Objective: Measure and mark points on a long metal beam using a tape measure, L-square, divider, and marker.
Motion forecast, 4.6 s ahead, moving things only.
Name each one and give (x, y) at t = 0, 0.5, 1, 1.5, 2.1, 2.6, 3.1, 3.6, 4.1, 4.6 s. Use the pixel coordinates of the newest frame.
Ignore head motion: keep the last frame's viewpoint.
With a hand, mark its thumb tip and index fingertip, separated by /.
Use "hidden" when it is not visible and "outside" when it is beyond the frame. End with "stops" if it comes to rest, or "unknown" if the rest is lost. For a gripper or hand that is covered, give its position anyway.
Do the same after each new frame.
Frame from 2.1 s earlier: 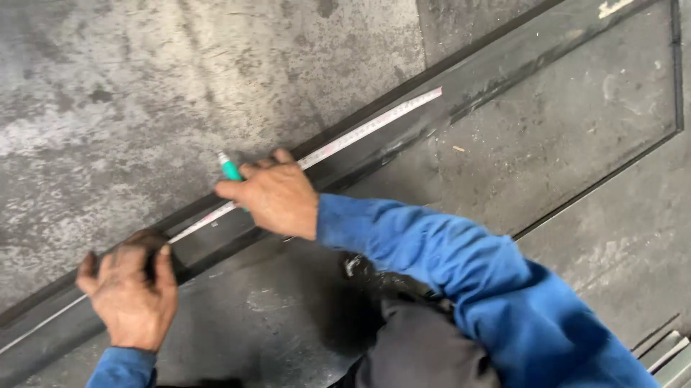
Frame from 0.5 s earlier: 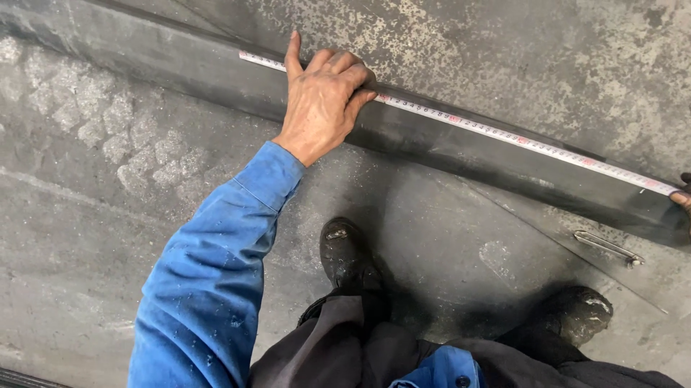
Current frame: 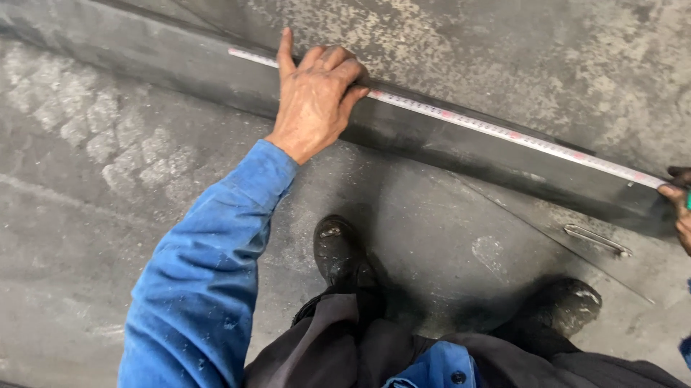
white tape measure: (451, 116) (444, 113) (444, 114) (449, 112) (434, 108) (432, 109) (405, 104) (297, 50) (309, 49) (315, 49)
teal paint marker: (688, 200) outside outside (567, 157) (472, 134) (473, 135) (440, 80) (201, 18) (206, 26) (212, 33)
left hand: (362, 90)/(359, 78) (359, 86)/(355, 74) (359, 85)/(354, 74) (361, 81)/(358, 71) (359, 82)/(359, 71) (360, 82)/(359, 71) (345, 82)/(354, 72) (363, 85)/(370, 69) (383, 78)/(387, 61) (390, 84)/(389, 73)
right hand: (663, 181)/(648, 187) (661, 184)/(670, 184) (665, 184)/(673, 182) (534, 165)/(546, 130) (453, 132)/(463, 122) (455, 131)/(462, 121) (417, 82)/(437, 62) (200, 40)/(193, 20) (208, 48)/(201, 31) (211, 49)/(205, 35)

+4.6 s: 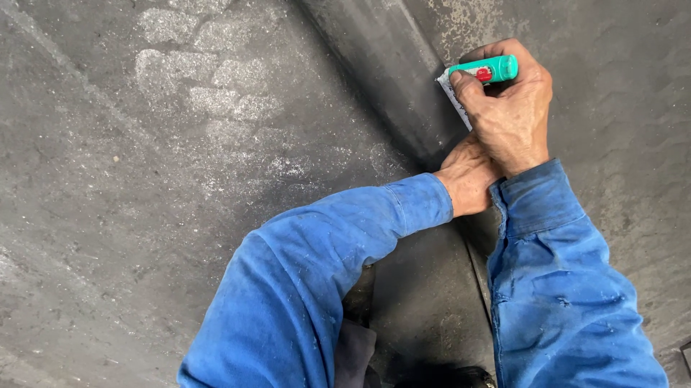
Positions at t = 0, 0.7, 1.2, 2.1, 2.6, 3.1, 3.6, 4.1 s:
teal paint marker: (482, 72) (479, 70) (477, 56) (475, 57) (472, 62) (512, 64) (472, 55) (467, 54)
left hand: (507, 180)/(508, 171) (512, 178)/(517, 162) (516, 178)/(517, 168) (519, 177)/(523, 166) (522, 180)/(528, 161) (494, 104)/(522, 116) (523, 176)/(527, 162) (521, 176)/(523, 167)
right hand: (462, 79)/(471, 67) (460, 78)/(471, 65) (459, 72)/(467, 60) (458, 72)/(465, 60) (458, 75)/(463, 61) (487, 69)/(499, 56) (455, 71)/(462, 58) (452, 70)/(457, 59)

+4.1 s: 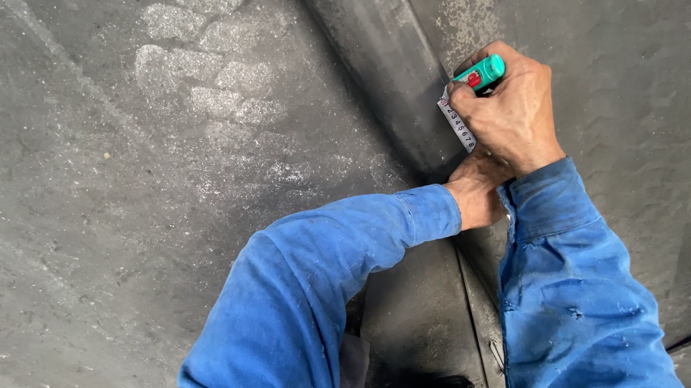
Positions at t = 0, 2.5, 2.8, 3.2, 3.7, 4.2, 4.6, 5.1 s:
teal paint marker: (475, 77) (381, 230) stops
metal divider: (497, 356) (497, 356) (495, 352) outside outside outside outside outside
right hand: (462, 91)/(468, 81) (502, 378)/(509, 366) (491, 375)/(498, 367) outside outside outside outside outside

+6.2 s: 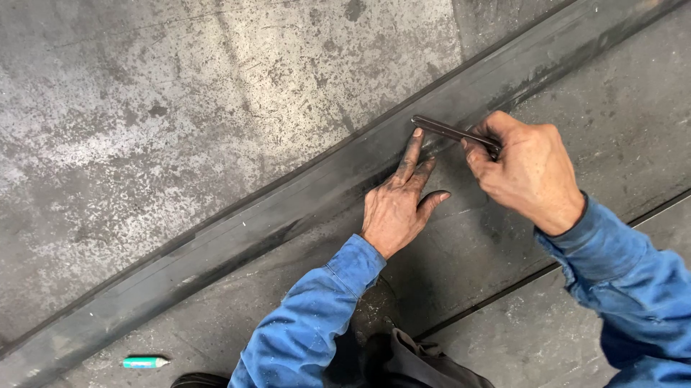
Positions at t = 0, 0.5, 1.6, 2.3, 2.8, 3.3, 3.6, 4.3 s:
metal divider: (457, 134) (437, 122) (436, 126) (420, 133) (399, 147) (257, 243) (254, 242) (250, 243)
left hand: (443, 196)/(430, 162) (436, 198)/(429, 173) (433, 130)/(448, 137) (389, 182)/(405, 187) (345, 206)/(366, 205) (251, 245)/(267, 236) stops
right hand: (482, 148)/(484, 145) (476, 125)/(483, 127) (466, 135)/(469, 117) (438, 136)/(441, 125) (418, 157)/(416, 139) (269, 253)/(266, 244) (266, 251)/(265, 244) (263, 253)/(262, 247)

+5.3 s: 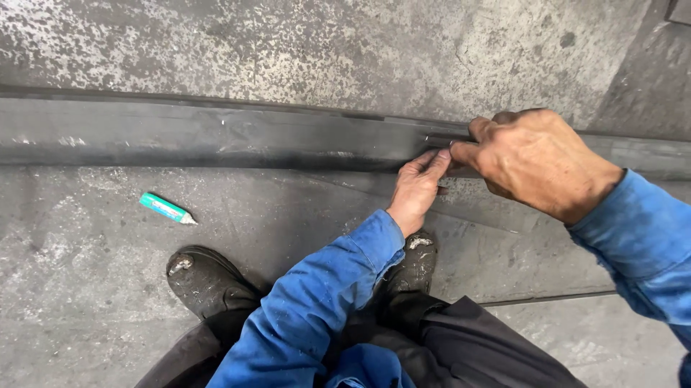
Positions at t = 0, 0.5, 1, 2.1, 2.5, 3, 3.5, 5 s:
metal divider: (448, 141) (451, 139) (441, 151) (438, 150) (271, 142) (237, 137) (235, 137) (190, 135)
left hand: (445, 155)/(454, 156) (434, 145)/(450, 152) (435, 147)/(443, 156) (414, 156)/(431, 159) (272, 133)/(286, 127) (244, 133)/(260, 125) (244, 133)/(258, 125) (249, 141)/(264, 124)
right hand: (482, 153)/(466, 144) (474, 148)/(473, 145) (462, 183)/(456, 162) (459, 148)/(456, 155) (292, 156)/(288, 138) (254, 149)/(244, 134) (253, 145)/(242, 134) (203, 135)/(206, 127)

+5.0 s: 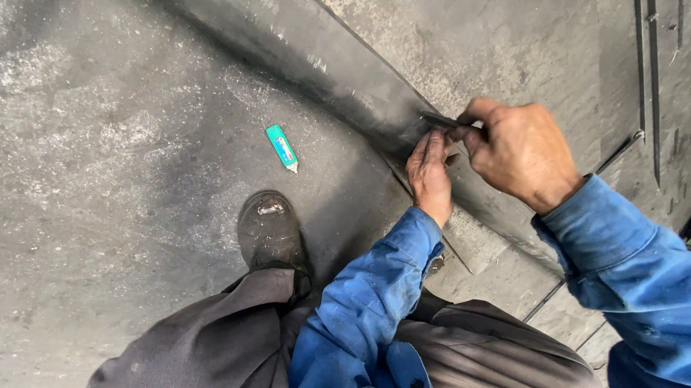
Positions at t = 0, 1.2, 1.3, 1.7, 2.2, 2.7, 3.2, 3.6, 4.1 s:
metal divider: (447, 123) (451, 133) (454, 134) (569, 76) (534, 17) (551, 45) outside outside outside
left hand: (434, 138)/(448, 130) (431, 140)/(455, 134) (436, 140)/(460, 127) (495, 142)/(518, 145) (468, 182)/(466, 180) (492, 187)/(494, 180) (446, 78)/(456, 81) outside outside
right hand: (474, 134)/(471, 128) (476, 133)/(464, 142) (477, 136)/(465, 140) (593, 120)/(593, 95) outside/(538, 0) (557, 64)/(559, 57) (529, 14)/outside outside outside

